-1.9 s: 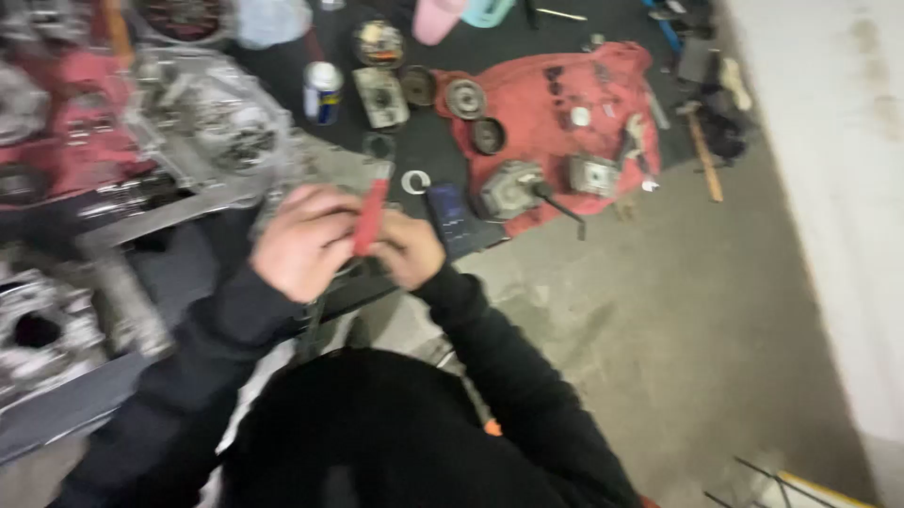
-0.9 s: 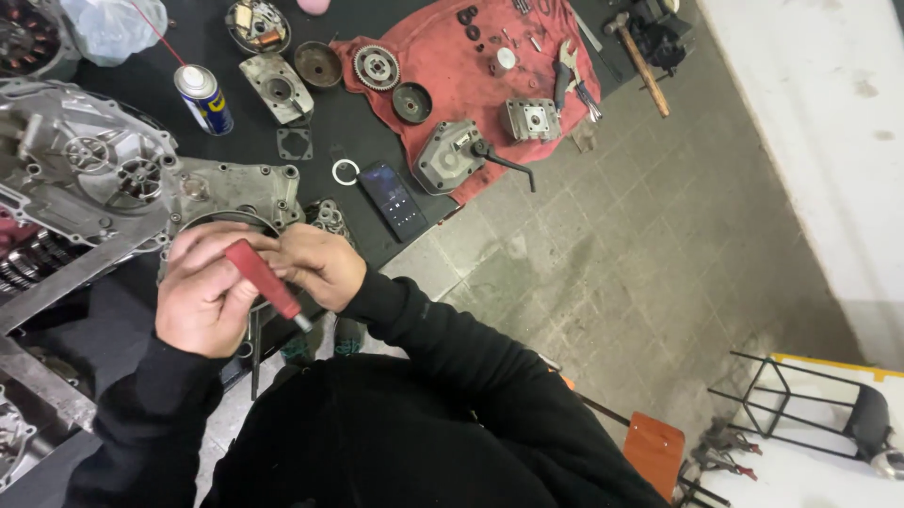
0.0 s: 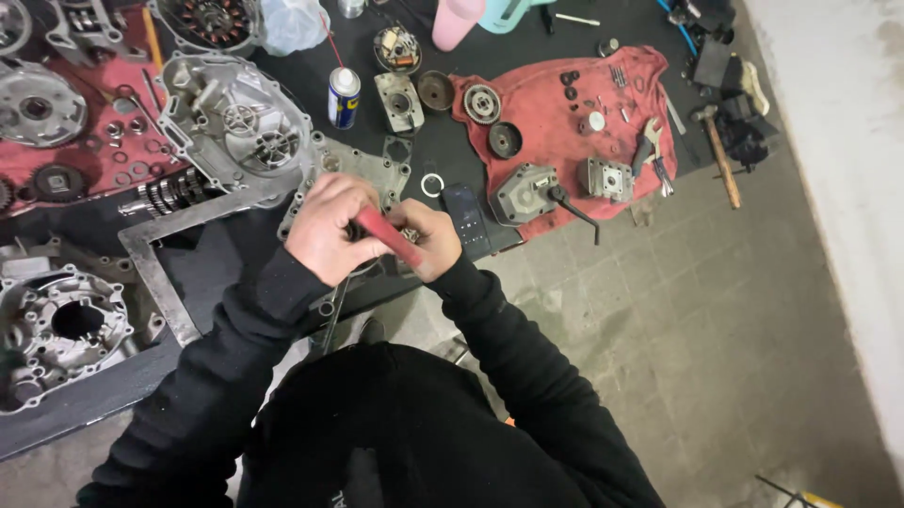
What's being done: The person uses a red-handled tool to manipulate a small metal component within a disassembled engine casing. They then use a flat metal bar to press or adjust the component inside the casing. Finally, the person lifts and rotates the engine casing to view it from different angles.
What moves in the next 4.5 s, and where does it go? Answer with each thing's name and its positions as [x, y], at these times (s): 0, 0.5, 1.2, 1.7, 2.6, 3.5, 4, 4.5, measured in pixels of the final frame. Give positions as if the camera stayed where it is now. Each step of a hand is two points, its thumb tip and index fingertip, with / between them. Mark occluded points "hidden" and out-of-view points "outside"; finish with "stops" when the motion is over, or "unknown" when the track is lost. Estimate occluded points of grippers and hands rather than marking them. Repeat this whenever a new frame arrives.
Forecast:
red-handled T-wrench: [388, 236] [398, 236] [394, 211] [397, 223] [404, 211] [396, 208] [392, 197] [393, 217]
left hand: [389, 245]/[371, 221] [392, 246]/[379, 224] [388, 249]/[386, 220] [387, 246]/[379, 218] [388, 220]/[391, 199] [390, 233]/[395, 211] stops
right hand: [381, 246]/[385, 225] [381, 252]/[383, 224] [385, 238]/[379, 223] [386, 240]/[377, 218] [394, 218]/[384, 203] [382, 231]/[380, 205] [384, 225]/[381, 209] [382, 225]/[383, 212]

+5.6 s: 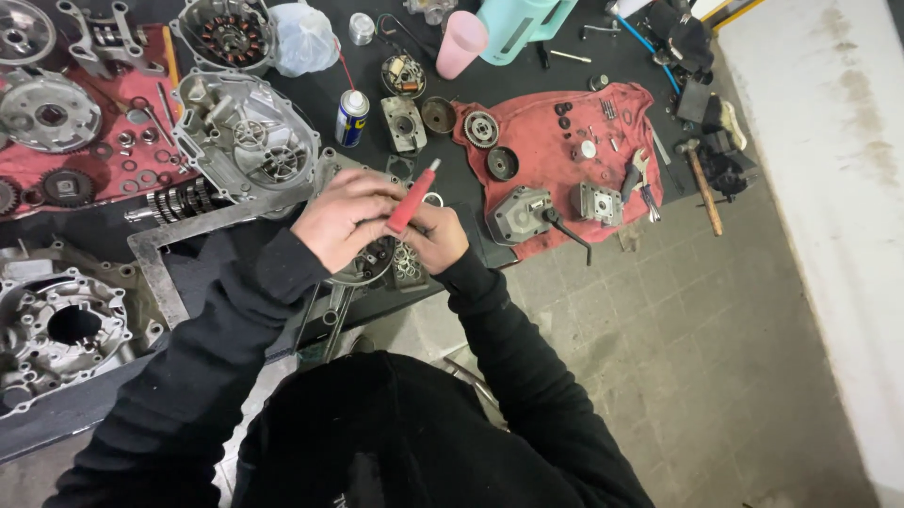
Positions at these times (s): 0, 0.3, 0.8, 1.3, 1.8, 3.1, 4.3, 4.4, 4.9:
red-handled T-wrench: [411, 200] [395, 217] [404, 211] [416, 208] [374, 177] [346, 151] [344, 173] [355, 166] [331, 162]
left hand: [388, 232]/[392, 216] [395, 230]/[385, 207] [398, 239]/[394, 216] [390, 220]/[403, 204] [351, 194]/[360, 176] [354, 186]/[354, 177] [358, 191]/[367, 184] [360, 194]/[366, 192] [365, 198]/[371, 181]
right hand: [392, 229]/[389, 215] [389, 235]/[386, 223] [388, 234]/[386, 218] [387, 224]/[387, 214] [352, 200]/[354, 195] [387, 163]/[381, 135] [352, 237]/[363, 191] [341, 210]/[366, 158] [335, 220]/[369, 173]

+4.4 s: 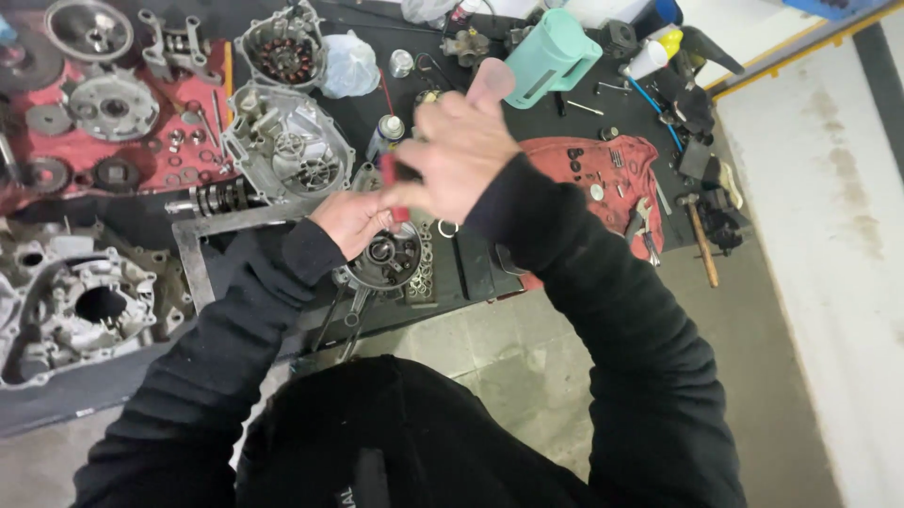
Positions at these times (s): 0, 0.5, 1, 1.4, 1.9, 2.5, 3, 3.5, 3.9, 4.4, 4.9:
red-handled T-wrench: [394, 190] [374, 186] [395, 191] [400, 187] [375, 182] [358, 202] [349, 201] [357, 205] [362, 225] [369, 226] [374, 231]
left hand: [392, 217]/[396, 216] [396, 221]/[402, 206] [396, 221]/[405, 218] [399, 216]/[403, 216] [388, 216]/[399, 216] [381, 224]/[386, 230] [369, 229]/[375, 226] [370, 228]/[372, 217] [369, 232]/[374, 234] [376, 230]/[376, 237] [374, 239]/[384, 232]
right hand: [384, 228]/[410, 184] [379, 237]/[411, 198] [388, 238]/[413, 190] [388, 245]/[409, 200] [386, 248]/[399, 200] [380, 226]/[379, 191] [363, 234]/[366, 190] [367, 276]/[360, 235] [362, 276]/[360, 227] [365, 274]/[366, 220] [360, 276]/[378, 226]

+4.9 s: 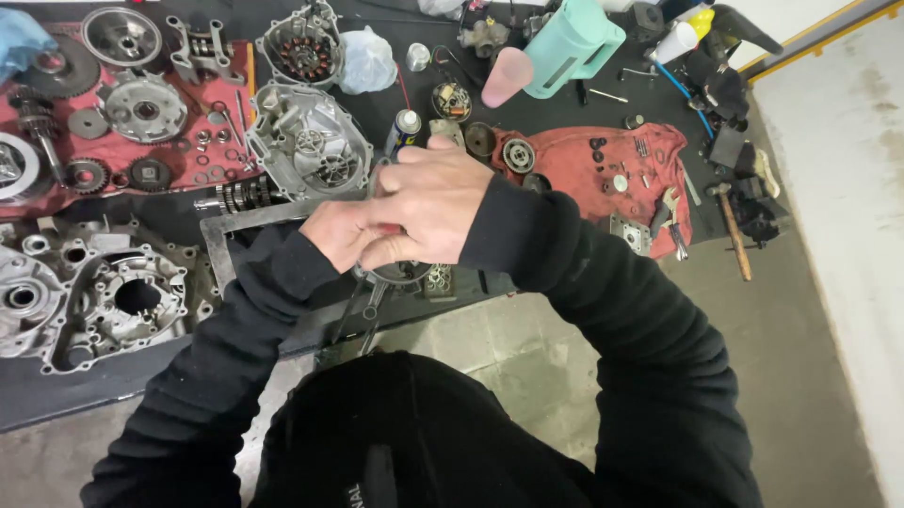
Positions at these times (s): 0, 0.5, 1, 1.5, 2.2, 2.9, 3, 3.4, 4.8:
red-handled T-wrench: [386, 226] [381, 209] [372, 203] [379, 240] [373, 233] [360, 249] [359, 274] [362, 251] [373, 241]
left hand: [387, 234]/[396, 227] [385, 227]/[395, 219] [387, 231]/[397, 224] [386, 231]/[390, 226] [383, 263]/[387, 257] [391, 266]/[387, 251] [381, 265]/[384, 249] [381, 266]/[390, 257] [385, 260]/[398, 245]
right hand: [371, 269]/[389, 220] [375, 261]/[403, 209] [376, 264]/[401, 212] [375, 270]/[379, 215] [390, 281]/[368, 227] [378, 271]/[362, 232] [386, 287]/[368, 268] [374, 315]/[386, 249] [373, 316]/[382, 254]

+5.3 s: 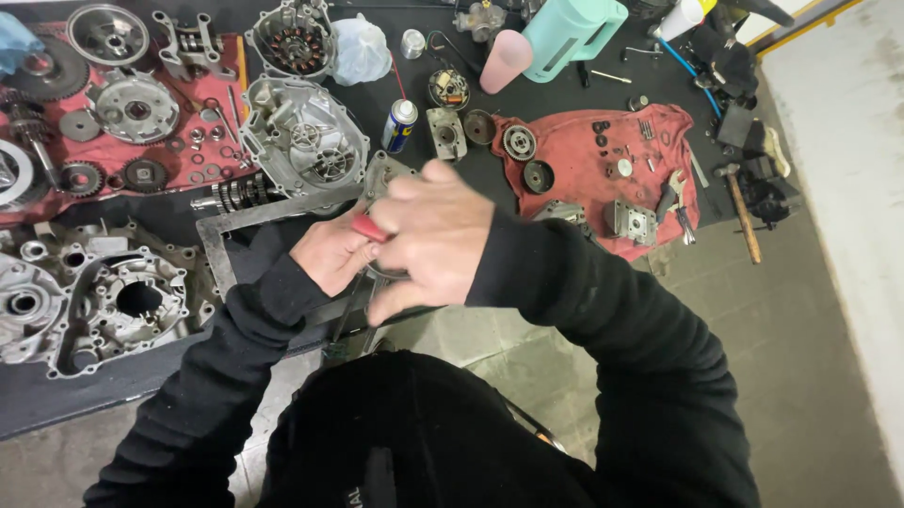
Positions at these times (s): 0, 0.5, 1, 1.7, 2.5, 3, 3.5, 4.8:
red-handled T-wrench: [370, 227] [373, 235] [379, 239] [401, 160] [381, 184] [390, 165] [391, 167] [393, 159]
small engine casing with long studs: [387, 254] [387, 254] [387, 254] [365, 233] [380, 213] [387, 227] [407, 240] [396, 239]
left hand: [380, 251]/[392, 241] [382, 248]/[394, 241] [383, 250]/[399, 232] [405, 192]/[410, 183] [392, 186]/[402, 180] [394, 189]/[404, 186] stops
right hand: [377, 317]/[387, 253] [374, 311]/[383, 246] [380, 307]/[390, 253] [387, 209]/[369, 140] [391, 174]/[350, 153] [417, 179]/[408, 174] [412, 195]/[404, 194] [426, 184]/[414, 178]

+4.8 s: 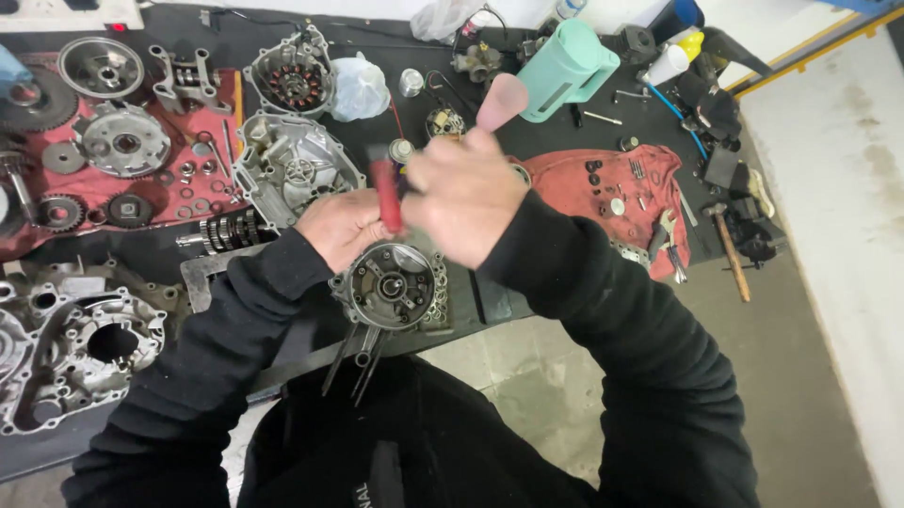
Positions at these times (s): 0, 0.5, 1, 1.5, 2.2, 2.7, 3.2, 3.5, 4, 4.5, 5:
red-handled T-wrench: [387, 196] [383, 197] [393, 208] [450, 234] [468, 241] [474, 231] [471, 247] [469, 232] [480, 232] [477, 237] [439, 228]
left hand: [392, 230]/[396, 224] [394, 232]/[398, 228] [413, 229]/[413, 217] [460, 261]/[447, 255] [455, 262]/[464, 261] [463, 263]/[468, 259] [467, 261]/[467, 252] [467, 262]/[468, 255] [473, 266]/[477, 258] [466, 265]/[471, 255] [464, 249]/[470, 248]
right hand: [421, 222]/[409, 217] [406, 218]/[395, 213] [421, 238]/[405, 173] [467, 246]/[472, 228] [501, 249]/[499, 245] [499, 235]/[498, 226] [485, 259]/[477, 251] [489, 257]/[486, 251] [495, 253]/[493, 248] [502, 245]/[498, 237] [551, 265]/[531, 257]

